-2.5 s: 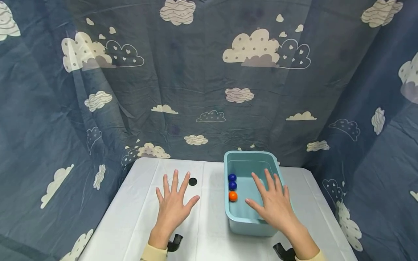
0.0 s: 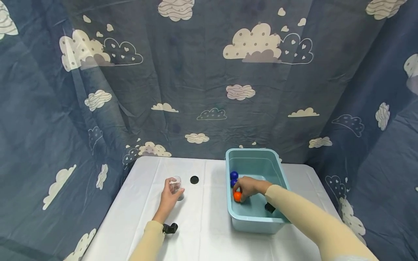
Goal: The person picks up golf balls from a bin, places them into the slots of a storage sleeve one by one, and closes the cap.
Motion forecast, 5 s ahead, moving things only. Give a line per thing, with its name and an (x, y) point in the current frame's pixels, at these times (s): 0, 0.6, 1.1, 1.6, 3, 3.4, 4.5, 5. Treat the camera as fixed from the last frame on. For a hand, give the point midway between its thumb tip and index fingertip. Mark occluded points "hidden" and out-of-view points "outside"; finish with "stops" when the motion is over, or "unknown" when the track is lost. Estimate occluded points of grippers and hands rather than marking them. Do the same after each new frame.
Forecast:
orange golf ball: (238, 196) (246, 188) (245, 176) (235, 175) (203, 199) (196, 206) (192, 202) (190, 201)
clear plastic storage sleeve: (176, 188) (187, 188) (195, 187) (203, 187) (208, 195) (207, 197) (201, 193) (199, 192)
left hand: (187, 184) (197, 183) (207, 185) (214, 185) (218, 194) (216, 195) (211, 191) (208, 191)
right hand: (242, 196) (249, 190) (249, 178) (238, 176) (224, 188) (224, 187) (237, 163) (241, 176)

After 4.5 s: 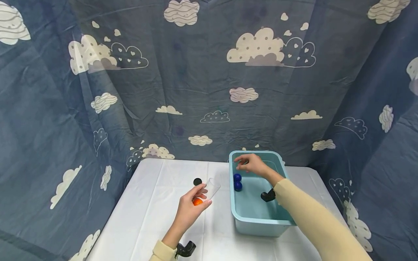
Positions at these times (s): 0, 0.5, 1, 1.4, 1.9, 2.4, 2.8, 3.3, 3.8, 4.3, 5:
blue golf ball: (238, 186) (238, 186) (238, 188) (238, 190) (242, 187) (244, 189) (244, 185) (242, 181) (232, 182) (223, 184) (204, 199)
right hand: (241, 165) (244, 178) (244, 185) (244, 190) (248, 188) (249, 189) (249, 186) (246, 183) (236, 183) (228, 185) (228, 183)

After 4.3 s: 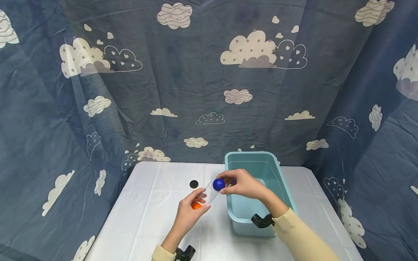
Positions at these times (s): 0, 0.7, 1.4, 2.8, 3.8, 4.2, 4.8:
blue golf ball: (219, 185) (200, 200) (199, 200) (196, 198) (200, 200) stops
blue golf ball: (234, 182) (234, 182) (234, 182) (236, 186) (242, 180) (240, 176) (224, 183)
right hand: (224, 186) (224, 184) (237, 165) (240, 185) (245, 182) (242, 178) (228, 183)

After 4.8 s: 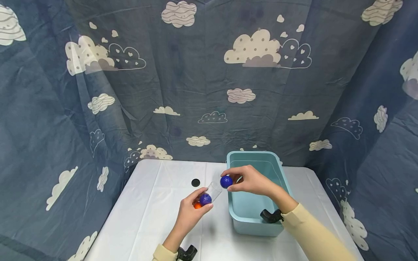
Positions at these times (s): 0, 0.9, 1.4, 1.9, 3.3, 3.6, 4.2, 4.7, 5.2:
orange golf ball: (198, 205) (193, 208) (187, 212) (174, 215) (166, 216) (170, 214) (180, 211) (184, 209) (186, 206)
blue golf ball: (205, 199) (200, 203) (194, 206) (182, 209) (173, 210) (177, 207) (186, 205) (190, 203) (192, 201)
blue golf ball: (226, 182) (208, 194) (201, 198) (189, 200) (180, 200) (184, 199) (192, 196) (195, 194) (197, 191)
clear plastic storage sleeve: (208, 196) (203, 200) (197, 203) (184, 205) (175, 206) (179, 204) (188, 202) (192, 199) (193, 197)
black round cap: (195, 183) (195, 183) (195, 183) (195, 183) (188, 183) (191, 176) (194, 170) (202, 169) (201, 179)
left hand: (216, 195) (212, 198) (206, 201) (194, 204) (185, 203) (189, 202) (197, 200) (200, 198) (202, 195)
right hand: (230, 182) (220, 182) (207, 165) (200, 168) (196, 186) (198, 180) (199, 173) (209, 171) (212, 183)

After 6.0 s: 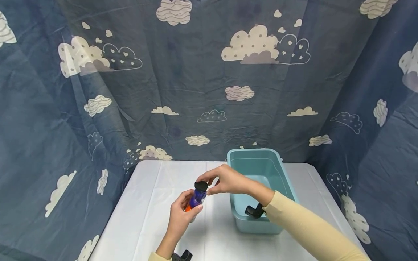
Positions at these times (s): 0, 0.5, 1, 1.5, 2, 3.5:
clear plastic storage sleeve: (196, 199) (199, 199) (199, 199) (200, 201) (203, 203) (189, 192)
black round cap: (201, 186) (204, 185) (205, 186) (208, 190) (211, 191) (188, 181)
left hand: (205, 197) (209, 196) (208, 197) (210, 198) (212, 201) (198, 187)
right hand: (208, 187) (209, 187) (212, 188) (213, 192) (215, 194) (230, 179)

